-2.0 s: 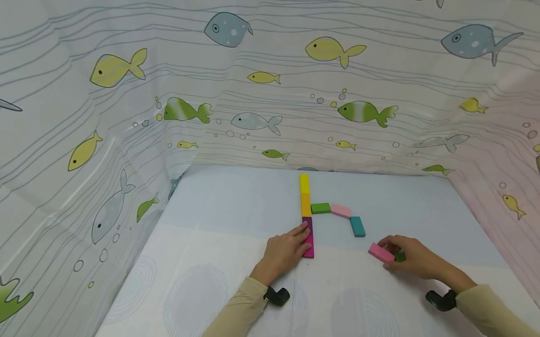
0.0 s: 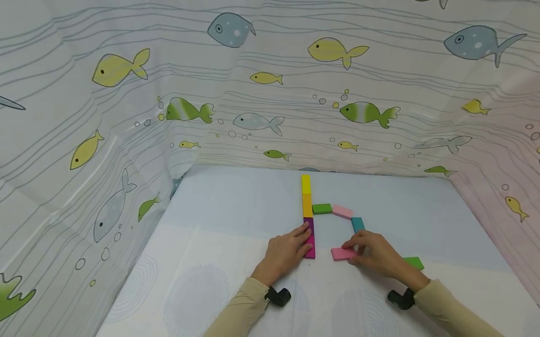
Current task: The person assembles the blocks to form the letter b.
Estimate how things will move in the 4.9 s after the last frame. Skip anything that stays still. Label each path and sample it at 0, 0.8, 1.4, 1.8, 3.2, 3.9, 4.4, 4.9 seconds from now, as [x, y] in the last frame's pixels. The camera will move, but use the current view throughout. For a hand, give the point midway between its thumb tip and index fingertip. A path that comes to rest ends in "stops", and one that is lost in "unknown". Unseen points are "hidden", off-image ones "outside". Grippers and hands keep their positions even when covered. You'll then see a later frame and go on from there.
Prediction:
pink block: [343, 254] [332, 251] [328, 251] stops
green block: [413, 263] [413, 263] [413, 263] [413, 263] [413, 263] [413, 263] [410, 263] [398, 260]
right hand: [341, 256] [330, 253] [326, 253] [324, 253] [362, 243] [404, 258] [408, 265] [393, 261]

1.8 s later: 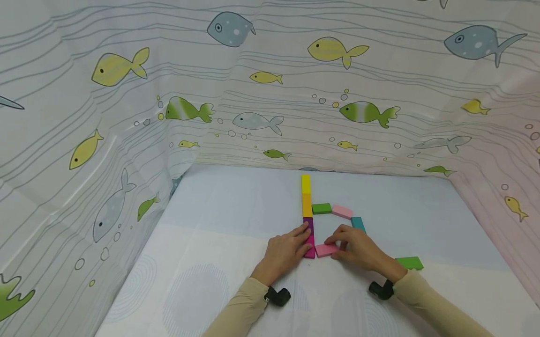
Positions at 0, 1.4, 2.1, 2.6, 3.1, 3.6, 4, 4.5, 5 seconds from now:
green block: [409, 263] [409, 263] [409, 263] [410, 263] [398, 260] [376, 253] [368, 250] [357, 247] [351, 245]
right hand: [324, 253] [361, 242] [404, 258] [407, 265] [393, 261] [371, 258] [364, 255] [353, 252] [347, 250]

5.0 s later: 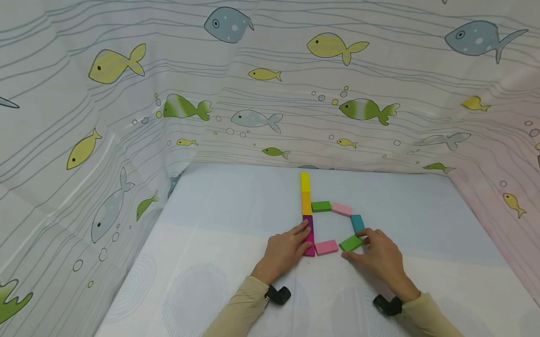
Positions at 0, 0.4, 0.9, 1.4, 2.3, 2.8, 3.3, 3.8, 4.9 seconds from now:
right hand: [347, 248] [344, 246] [343, 246] [328, 246] [326, 250] [327, 251] [334, 250] [333, 248] [356, 223]

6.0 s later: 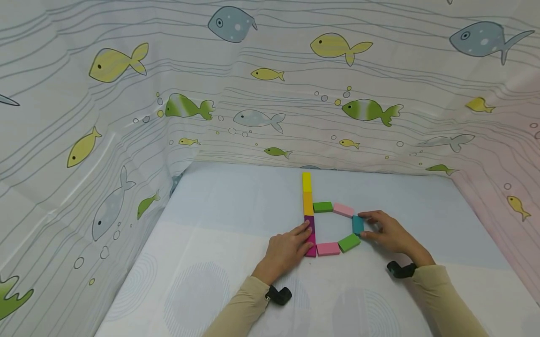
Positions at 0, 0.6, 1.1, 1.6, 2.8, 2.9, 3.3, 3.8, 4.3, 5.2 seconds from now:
right hand: [357, 226] [353, 211] [344, 212] [344, 211] [344, 208] [344, 209] [341, 206] [325, 207] stops

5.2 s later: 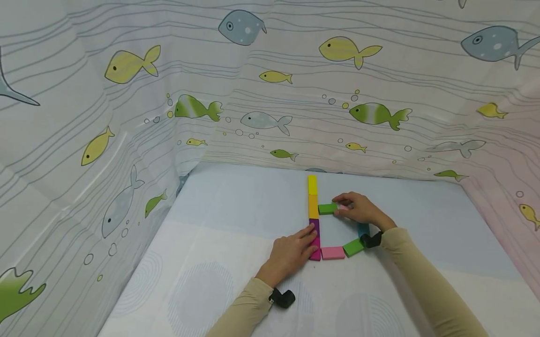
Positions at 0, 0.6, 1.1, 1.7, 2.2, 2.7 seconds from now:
right hand: [330, 208] [330, 208] [331, 208] [332, 207] [336, 206] [342, 203]

